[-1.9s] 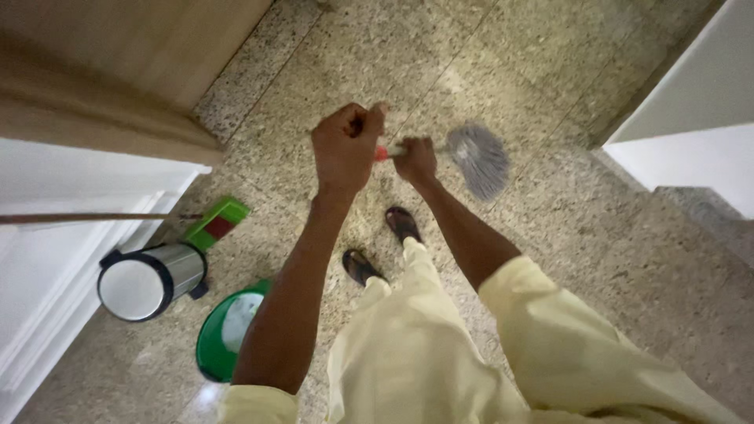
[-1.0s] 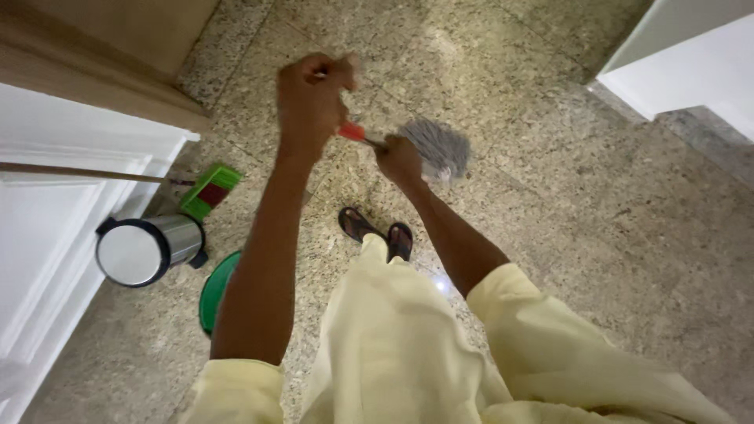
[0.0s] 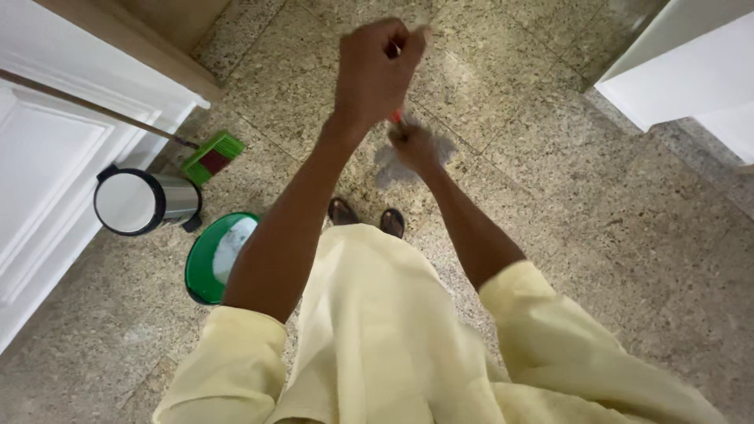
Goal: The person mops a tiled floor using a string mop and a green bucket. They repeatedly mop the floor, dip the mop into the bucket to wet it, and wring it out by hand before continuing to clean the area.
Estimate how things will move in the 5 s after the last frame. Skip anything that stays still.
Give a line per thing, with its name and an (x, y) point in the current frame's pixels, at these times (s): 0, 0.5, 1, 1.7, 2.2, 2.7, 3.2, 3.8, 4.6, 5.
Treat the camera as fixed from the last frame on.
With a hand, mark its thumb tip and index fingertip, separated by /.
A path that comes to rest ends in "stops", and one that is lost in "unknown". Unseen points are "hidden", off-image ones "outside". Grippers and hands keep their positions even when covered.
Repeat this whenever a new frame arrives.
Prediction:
grey string mop with metal handle: (429, 148) (401, 174) (256, 120) (371, 239) (308, 191) (144, 60) (266, 148) (463, 351) (545, 380) (574, 413)
left hand: (420, 39)/(407, 64) (334, 77)/(325, 115) (180, 75)/(183, 103) (298, 185)/(296, 203) (187, 97)/(192, 125) (163, 91)/(156, 102) (215, 160)/(212, 171) (467, 371)/(446, 369) (563, 374)/(542, 370) outside
right hand: (391, 131)/(395, 140) (358, 146)/(367, 153) (227, 107)/(231, 122) (345, 220)/(359, 218) (269, 162)/(271, 154) (183, 100)/(167, 93) (243, 154)/(249, 149) (432, 280)/(436, 278) (494, 308)/(494, 313) (526, 341)/(524, 340)

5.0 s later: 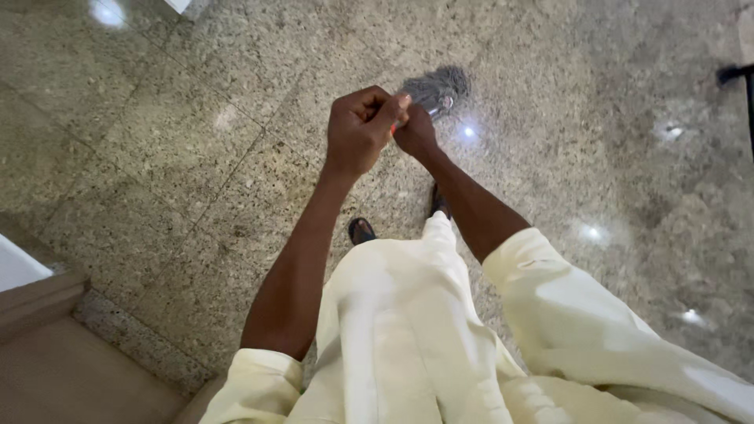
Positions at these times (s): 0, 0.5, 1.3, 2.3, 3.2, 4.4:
grey string mop with metal handle: (436, 92) (483, 48) outside outside outside outside
left hand: (401, 97)/(399, 120) outside/(474, 10) outside outside outside outside
right hand: (395, 118)/(397, 119) (430, 79)/(431, 79) outside outside outside outside

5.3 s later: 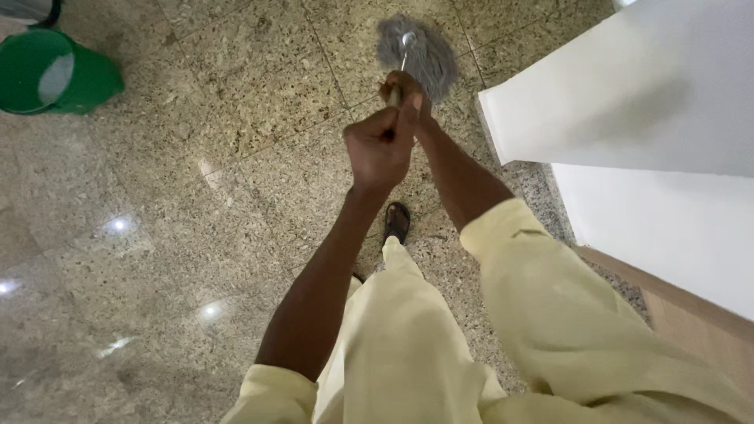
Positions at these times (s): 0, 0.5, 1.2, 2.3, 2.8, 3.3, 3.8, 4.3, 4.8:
grey string mop with metal handle: (415, 57) (418, 135) (402, 239) (282, 208) (291, 222) (177, 46) (153, 164) (184, 233) (74, 22)
left hand: (413, 102)/(403, 141) (380, 117)/(368, 159) (310, 147)/(313, 178) (146, 179)/(156, 215) (128, 102)/(144, 139) (80, 64)/(98, 96) outside/(6, 174) (17, 102)/(38, 130) outside
right hand: (389, 74)/(389, 89) (381, 137)/(386, 140) (358, 173)/(363, 178) (268, 183)/(282, 186) (268, 156)/(280, 156) (196, 63)/(198, 77) (178, 155)/(194, 155) (192, 169)/(198, 176) (94, 26)/(99, 20)

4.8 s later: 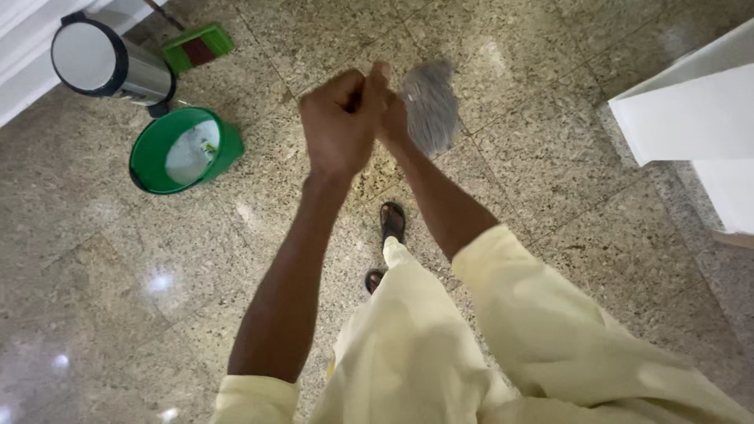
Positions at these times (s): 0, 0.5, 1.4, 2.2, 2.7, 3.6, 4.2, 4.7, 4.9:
grey string mop with metal handle: (428, 108) (406, 132) (394, 230) (275, 100) (331, 253) outside (159, 15) (242, 53) outside
left hand: (379, 74)/(374, 111) (364, 110)/(352, 142) (304, 104)/(291, 136) (164, 9)/(158, 55) (260, 133)/(260, 155) outside outside outside outside
right hand: (366, 106)/(361, 99) (364, 136)/(363, 138) (348, 165)/(354, 169) (259, 105)/(266, 100) (313, 204)/(317, 211) outside (167, 29)/(184, 40) (230, 26)/(237, 34) outside

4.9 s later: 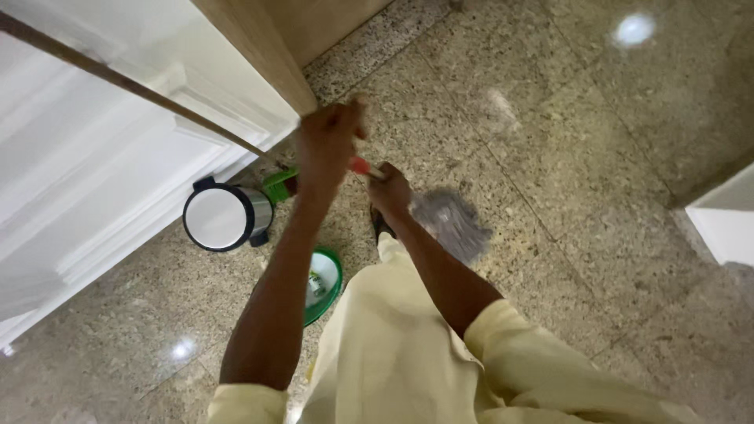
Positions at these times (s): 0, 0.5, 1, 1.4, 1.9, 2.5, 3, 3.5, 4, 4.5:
grey string mop with metal handle: (449, 223) (338, 44) (436, 111) (512, 192) outside outside outside outside (627, 83) outside
left hand: (361, 101)/(362, 138) (350, 103)/(344, 122) (321, 97)/(329, 120) (443, 108)/(438, 134) outside outside outside outside outside outside
right hand: (373, 177)/(374, 179) (313, 112)/(317, 110) (369, 148)/(374, 150) (440, 160)/(443, 164) (422, 26)/(427, 23) (354, 10)/(364, 32) (381, 28)/(380, 32) (493, 15)/(497, 19) (546, 87)/(547, 92) outside

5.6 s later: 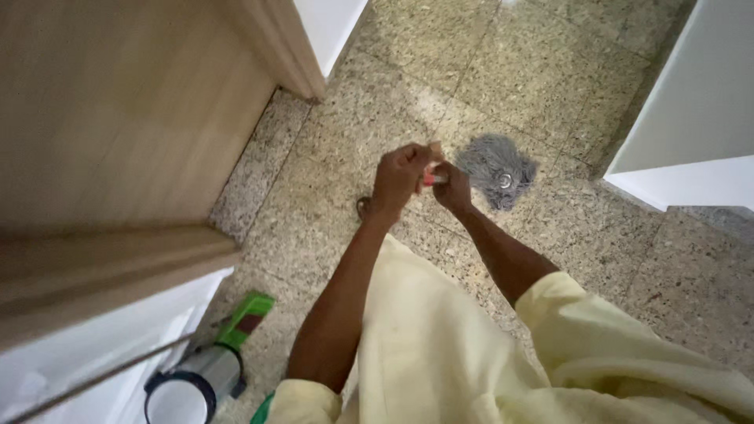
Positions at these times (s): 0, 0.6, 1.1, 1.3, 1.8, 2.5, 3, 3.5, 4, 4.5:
grey string mop with metal handle: (494, 172) (466, 142) (623, 144) (684, 163) (645, 126) (622, 122) (485, 41) (412, 10) (603, 123) (732, 230)
left hand: (431, 148)/(435, 161) (443, 188)/(441, 197) (594, 139)/(592, 156) (667, 145)/(665, 161) (645, 122)/(632, 146) (631, 70)/(628, 88) (420, 14)/(425, 50) (410, 23)/(415, 54) (628, 57)/(617, 98) (742, 191)/(723, 211)
right hand: (433, 175)/(431, 171) (396, 182)/(401, 182) (521, 166)/(523, 168) (571, 176)/(573, 180) (511, 157)/(512, 157) (525, 145)/(523, 149) (397, 101)/(398, 99) (363, 87)/(365, 92) (505, 138)/(506, 141) (623, 224)/(620, 225)

